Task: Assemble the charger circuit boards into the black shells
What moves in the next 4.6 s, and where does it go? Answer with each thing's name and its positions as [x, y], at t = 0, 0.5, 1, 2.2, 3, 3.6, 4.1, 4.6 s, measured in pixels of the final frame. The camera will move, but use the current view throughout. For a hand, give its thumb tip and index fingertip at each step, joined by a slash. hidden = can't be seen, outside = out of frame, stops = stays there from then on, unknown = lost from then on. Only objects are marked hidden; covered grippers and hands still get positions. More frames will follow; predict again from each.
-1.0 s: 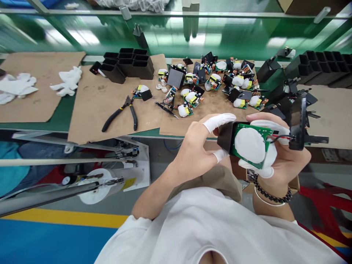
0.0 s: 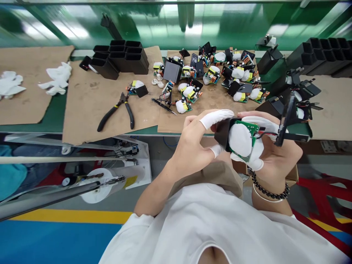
black charger shell: [223, 133] [221, 132] [223, 152] [227, 119] [226, 115] [227, 116] [221, 123] [209, 128]
green circuit board with plug cap: [243, 140] [235, 134] [226, 148] hidden hidden hidden hidden hidden
left hand: [218, 138]/[230, 116] [220, 142]/[227, 119] [223, 171]/[227, 138] [204, 136]/[199, 119] [225, 112]/[228, 106] [232, 125]/[226, 100] [234, 130]/[215, 114] [209, 121]/[202, 123]
right hand: [233, 146]/[246, 120] [225, 150]/[238, 112] [240, 138]/[242, 124] [220, 129]/[225, 119] [222, 124]/[229, 108] [235, 111]/[228, 113] [231, 116]/[223, 120] [217, 133]/[218, 123]

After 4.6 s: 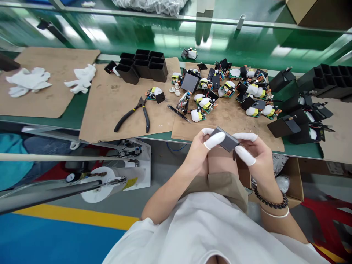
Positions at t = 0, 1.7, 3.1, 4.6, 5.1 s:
black charger shell: [224, 139] [211, 40] stops
black charger shell: hidden hidden [135, 72] [256, 147] [255, 149]
green circuit board with plug cap: [191, 54] [221, 55] hidden [305, 156] [295, 157]
left hand: [230, 135]/[218, 134] [206, 64]/[208, 54] [151, 84]/[139, 65] [249, 154]/[275, 135] [250, 156]/[275, 136]
right hand: [232, 145]/[233, 136] [247, 102]/[244, 70] unknown

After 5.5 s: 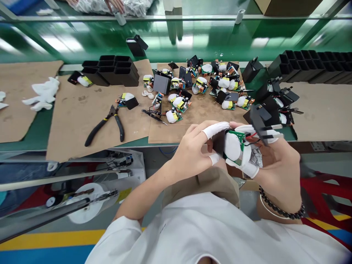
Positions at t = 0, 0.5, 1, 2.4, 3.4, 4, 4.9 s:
black charger shell: [219, 142] [218, 148] [217, 148] [210, 131] [215, 129] stops
green circuit board with plug cap: [235, 149] [229, 150] [224, 148] [214, 128] hidden hidden hidden
left hand: [215, 148]/[230, 130] [218, 158]/[228, 135] [221, 159]/[225, 135] [210, 141]/[207, 122] [207, 141]/[212, 118] [214, 125]/[217, 120] [214, 128]/[211, 123]

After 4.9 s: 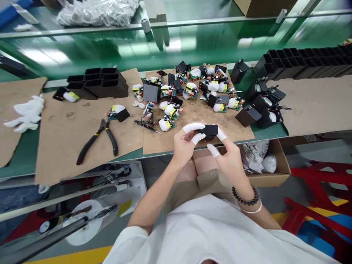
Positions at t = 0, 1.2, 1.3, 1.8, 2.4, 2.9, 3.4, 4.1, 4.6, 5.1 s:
black charger shell: [208, 132] [212, 128] [213, 129] [213, 128] [211, 132] [206, 129] [205, 132] [204, 132] [201, 129] [200, 131]
left hand: [207, 134]/[204, 128] [201, 131]/[203, 119] [206, 127]/[211, 118] [209, 133]/[208, 117] [192, 137]/[191, 121] [181, 140]/[178, 128] [191, 132]/[193, 123] [193, 127]/[197, 120] [176, 141]/[174, 130] [189, 137]/[193, 121]
right hand: [210, 144]/[212, 125] [210, 133]/[208, 128] [210, 134]/[208, 128] [209, 136]/[209, 128] [213, 135]/[211, 130] [206, 134]/[205, 128] [203, 138]/[201, 132] [203, 135]/[204, 132] [200, 133]/[200, 128] [198, 134]/[201, 126]

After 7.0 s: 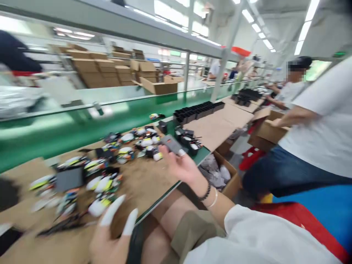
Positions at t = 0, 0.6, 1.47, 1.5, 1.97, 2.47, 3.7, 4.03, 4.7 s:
black charger shell: [139, 176] [127, 169] [110, 260] outside outside [140, 116] [104, 131] stops
green circuit board with plug cap: [156, 116] [156, 116] [156, 116] [156, 116] [156, 116] [156, 116] [153, 174] [152, 173] [166, 165]
black charger shell: hidden hidden hidden hidden hidden hidden hidden [125, 217] [146, 190]
black charger shell: hidden hidden hidden hidden hidden hidden hidden [118, 207] [147, 162]
black charger shell: hidden hidden hidden hidden hidden hidden hidden [107, 200] [124, 178]

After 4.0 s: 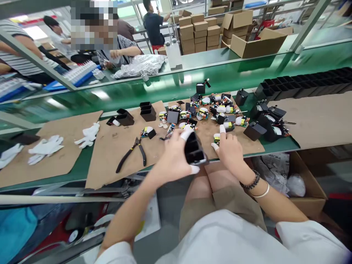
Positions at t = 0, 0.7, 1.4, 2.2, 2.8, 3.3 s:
green circuit board with plug cap: [219, 139] [228, 135] [239, 130] [226, 133] [237, 155] hidden
black charger shell: [197, 157] [210, 149] [219, 143] [225, 153] [226, 154] [225, 161]
black charger shell: [194, 148] [217, 127] stops
black charger shell: [191, 139] [200, 132] stops
left hand: [193, 163]/[190, 127] [209, 159]/[200, 146] [224, 156]/[214, 132] [227, 165]/[225, 139] [222, 162]/[230, 141] [219, 168]/[231, 144]

